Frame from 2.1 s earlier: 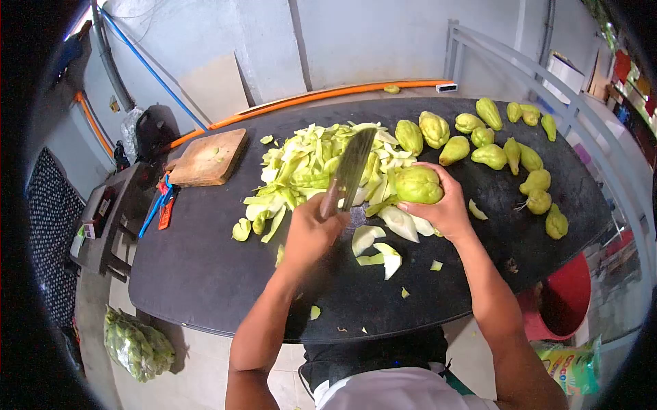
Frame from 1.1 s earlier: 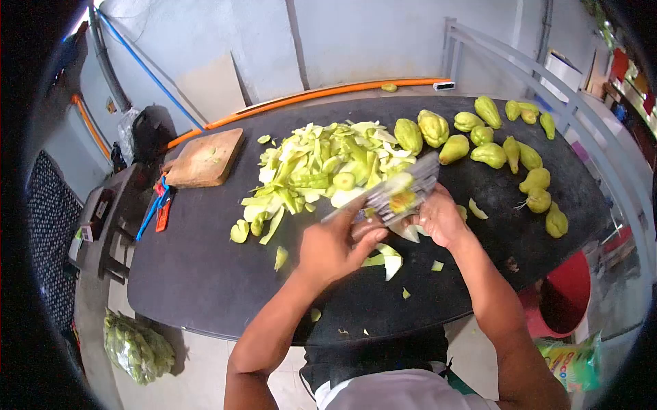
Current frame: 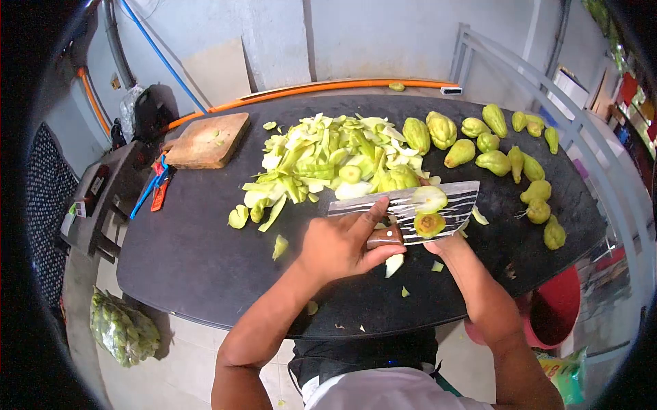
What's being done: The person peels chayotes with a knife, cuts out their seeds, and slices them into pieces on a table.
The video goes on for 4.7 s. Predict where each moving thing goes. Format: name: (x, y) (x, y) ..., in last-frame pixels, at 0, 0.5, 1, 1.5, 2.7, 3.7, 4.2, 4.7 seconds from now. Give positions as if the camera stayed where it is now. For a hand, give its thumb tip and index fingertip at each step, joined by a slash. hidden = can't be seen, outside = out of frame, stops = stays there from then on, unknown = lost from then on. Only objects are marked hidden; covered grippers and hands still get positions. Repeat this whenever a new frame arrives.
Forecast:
cleaver with wooden handle: (411, 214) (378, 185) (399, 200) (415, 218) (408, 209) (370, 175) (407, 220) (410, 220)
left hand: (397, 252)/(384, 196) (363, 217)/(344, 187) (385, 234)/(370, 195) (397, 255)/(386, 201) (393, 247)/(380, 200) (350, 202)/(337, 187) (394, 256)/(387, 200) (395, 254)/(389, 199)
right hand: (426, 196)/(411, 180) (415, 208)/(405, 178) (415, 204)/(415, 185) (433, 208)/(418, 188) (424, 194)/(419, 182) (411, 200)/(414, 166) (432, 194)/(416, 184) (436, 188)/(413, 184)

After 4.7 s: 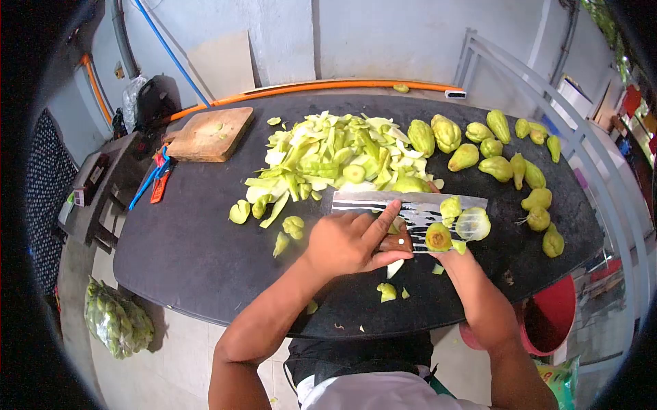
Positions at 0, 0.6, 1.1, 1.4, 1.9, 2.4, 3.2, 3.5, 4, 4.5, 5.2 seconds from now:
cleaver with wooden handle: (415, 222) (416, 210) (406, 217) (404, 212) (407, 208) (403, 213) (406, 190) (410, 216) (377, 189) (422, 225) (410, 217)
green chayote: (411, 192) (413, 183) (418, 187) (414, 183) (418, 187) (412, 191) (423, 198) (421, 190) (418, 203) (414, 191) (414, 190)
left hand: (398, 256)/(395, 201) (400, 247)/(395, 192) (381, 253)/(380, 194) (385, 248)/(379, 193) (384, 244)/(374, 197) (381, 250)/(374, 198) (384, 225)/(372, 193) (396, 252)/(388, 198) (364, 222)/(350, 185) (409, 259)/(408, 206) (393, 252)/(389, 196)
right hand: (440, 192)/(417, 186) (429, 202)/(413, 193) (436, 197)/(425, 187) (433, 192)/(419, 177) (433, 202)/(426, 180) (422, 222)/(423, 181) (415, 208)/(409, 187) (434, 202)/(418, 184) (415, 220)/(413, 182) (443, 188)/(408, 187) (443, 197)/(417, 191)

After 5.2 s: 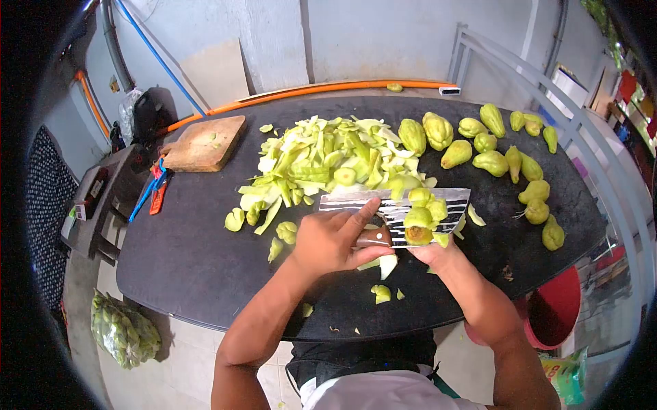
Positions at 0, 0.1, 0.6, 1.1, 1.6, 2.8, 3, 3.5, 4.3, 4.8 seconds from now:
cleaver with wooden handle: (398, 217) (393, 218) (376, 199) (384, 195) (419, 234) (401, 216) (395, 213) (401, 207) (418, 236) (403, 216)
green chayote: (404, 190) (405, 189) (404, 200) (413, 202) (408, 200) (410, 198) (412, 195) (417, 194) (408, 201) (413, 197)
left hand: (383, 253)/(375, 197) (378, 253)/(371, 198) (362, 234)/(349, 191) (371, 229)/(353, 196) (406, 267)/(407, 215) (385, 250)/(375, 201) (379, 249)/(369, 204) (385, 244)/(372, 199) (403, 268)/(403, 215) (387, 252)/(377, 203)
right hand: (434, 196)/(407, 190) (435, 195)/(405, 191) (428, 201)/(405, 184) (433, 186)/(408, 177) (434, 183)/(395, 180) (436, 177)/(403, 182) (438, 178)/(408, 184) (441, 184)/(406, 180) (430, 189)/(395, 185) (436, 179)/(410, 179)

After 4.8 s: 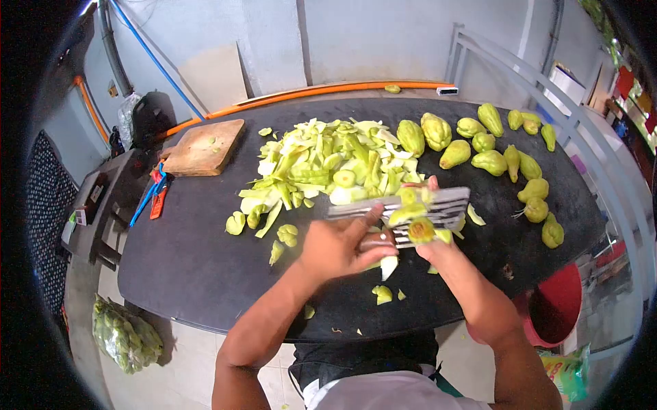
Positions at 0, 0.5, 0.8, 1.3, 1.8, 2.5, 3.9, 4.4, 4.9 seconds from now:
cleaver with wooden handle: (402, 217) (377, 188) (392, 200) (395, 212) (398, 215) (376, 188) (401, 222) (403, 227) (396, 228)
left hand: (387, 253)/(377, 205) (364, 217)/(349, 199) (380, 236)/(362, 196) (387, 250)/(371, 201) (389, 252)/(375, 199) (358, 220)/(345, 201) (388, 259)/(379, 205) (390, 262)/(383, 208) (382, 260)/(373, 207)
right hand: (435, 180)/(409, 180) (419, 203)/(406, 179) (420, 203)/(409, 184) (420, 201)/(406, 184) (427, 198)/(411, 178) (403, 223)/(405, 178) (428, 195)/(407, 187) (421, 197)/(405, 187) (403, 211)/(401, 185)

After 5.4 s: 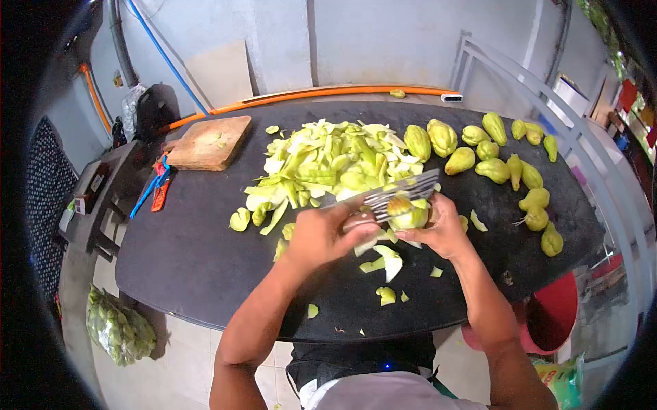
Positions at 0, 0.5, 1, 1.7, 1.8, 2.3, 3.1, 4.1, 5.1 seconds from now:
cleaver with wooden handle: (386, 201) (410, 219) (383, 194) (423, 244) (419, 240) (414, 232) (415, 228) (378, 177) (410, 228)
green chayote: (410, 212) (418, 202) (417, 204) (413, 212) (413, 212) (416, 208) (417, 203) (418, 196) (411, 198)
left hand: (368, 230)/(357, 201) (397, 254)/(385, 207) (371, 227)/(353, 196) (410, 274)/(412, 224) (405, 268)/(405, 219) (401, 263)/(395, 215) (403, 262)/(394, 212) (366, 211)/(350, 193) (393, 263)/(390, 210)
right hand: (400, 235)/(403, 195) (403, 219)/(411, 191) (399, 215)/(409, 187) (402, 221)/(408, 199) (403, 221)/(408, 199) (405, 219)/(412, 196) (408, 214)/(416, 189) (411, 210)/(414, 187) (416, 199)/(409, 185)

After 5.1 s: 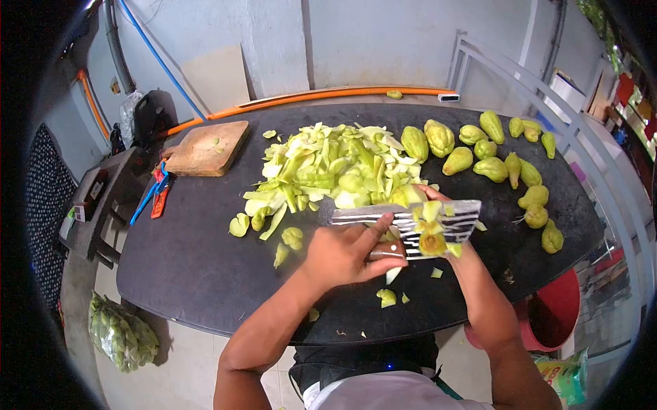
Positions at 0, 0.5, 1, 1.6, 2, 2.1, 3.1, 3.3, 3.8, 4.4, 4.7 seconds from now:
cleaver with wooden handle: (409, 230) (398, 213) (402, 212) (410, 224) (411, 226) (408, 223) (399, 200) (402, 202) (424, 241) (417, 230) (412, 220)
green chayote: (410, 200) (415, 197) (410, 200) (411, 194) (408, 198) (407, 197) (415, 206) (423, 212) (417, 205) stops
left hand: (392, 265)/(388, 212) (384, 247)/(371, 204) (387, 251)/(374, 211) (396, 262)/(388, 209) (399, 265)/(390, 210) (397, 260)/(387, 206) (380, 236)/(366, 206) (382, 240)/(369, 203) (409, 270)/(410, 222) (403, 263)/(403, 215) (398, 258)/(393, 206)
right hand: (415, 200)/(407, 187) (404, 219)/(410, 190) (401, 227)/(414, 190) (429, 198)/(418, 185) (426, 197)/(412, 186) (427, 201)/(413, 186) (415, 207)/(411, 185) (437, 188)/(413, 186) (441, 182)/(404, 184) (438, 186)/(397, 190) (426, 200)/(406, 194)

